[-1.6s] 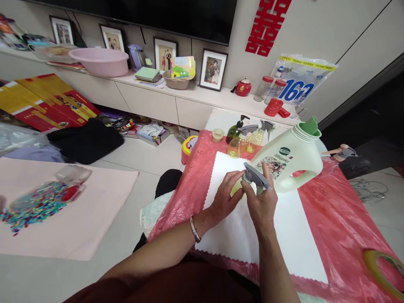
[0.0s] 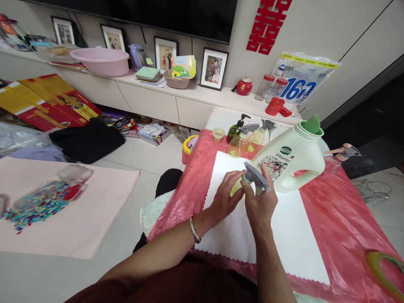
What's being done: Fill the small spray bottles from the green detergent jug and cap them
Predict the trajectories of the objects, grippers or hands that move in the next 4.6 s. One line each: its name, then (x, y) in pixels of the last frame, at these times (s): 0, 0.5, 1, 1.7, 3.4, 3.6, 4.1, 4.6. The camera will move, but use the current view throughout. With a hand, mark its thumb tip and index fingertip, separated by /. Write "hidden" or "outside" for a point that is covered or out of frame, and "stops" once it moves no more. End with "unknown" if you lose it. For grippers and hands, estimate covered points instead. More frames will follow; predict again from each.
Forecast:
yellow spray bottle with grey trigger: (244, 183) (242, 185) (242, 185) (284, 202) hidden (335, 181) stops
left hand: (245, 189)/(246, 172) (247, 195)/(235, 173) (246, 200)/(232, 173) (248, 215)/(245, 180) (238, 204)/(253, 201) (238, 205)/(253, 202) (237, 206)/(252, 204) (237, 202)/(249, 195)
right hand: (247, 180)/(261, 166) (248, 181)/(257, 167) (242, 197)/(249, 180) (274, 213)/(288, 189) unknown

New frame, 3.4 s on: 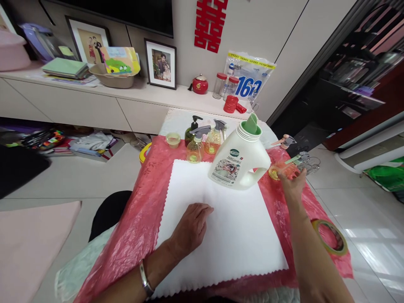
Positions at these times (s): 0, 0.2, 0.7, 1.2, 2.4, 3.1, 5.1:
small yellow spray bottle: (194, 151) (194, 151) (194, 151) (194, 151) (192, 150) (194, 192) (193, 198)
grey and green trigger spray head: (201, 131) (201, 131) (201, 131) (201, 131) (196, 132) (202, 177) (196, 182)
left hand: (200, 218)/(215, 210) (200, 219)/(215, 212) (199, 220)/(215, 214) (199, 216)/(211, 205) (198, 158)/(189, 146) (200, 202)/(191, 179) (206, 205)/(200, 197)

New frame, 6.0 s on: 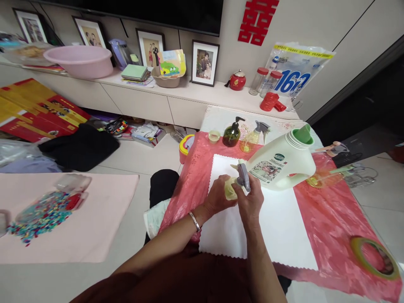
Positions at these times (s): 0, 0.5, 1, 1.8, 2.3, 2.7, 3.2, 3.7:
grey and green trigger spray head: (243, 175) (242, 176) (241, 179) (308, 177) (299, 197) (251, 212) (243, 202) (243, 203)
right hand: (236, 183)/(242, 174) (236, 183)/(253, 168) (237, 184)/(258, 167) (291, 183)/(307, 166) (293, 202)/(317, 190) (267, 214)/(257, 198) (255, 205)/(249, 193) (301, 189)/(312, 184)

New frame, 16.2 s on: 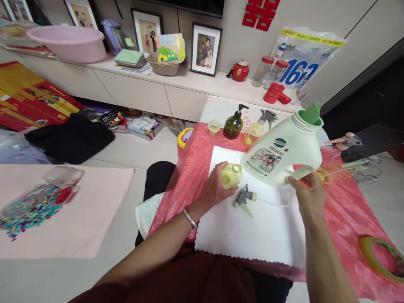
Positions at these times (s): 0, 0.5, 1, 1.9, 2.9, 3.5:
grey and green trigger spray head: (244, 198) (243, 198) (361, 182) (252, 165) (249, 166) (244, 168)
right hand: (291, 177)/(297, 172) (254, 201)/(249, 196) (343, 185)/(356, 157) (243, 168)/(244, 161) (241, 171)/(239, 164) (239, 173)/(239, 165)

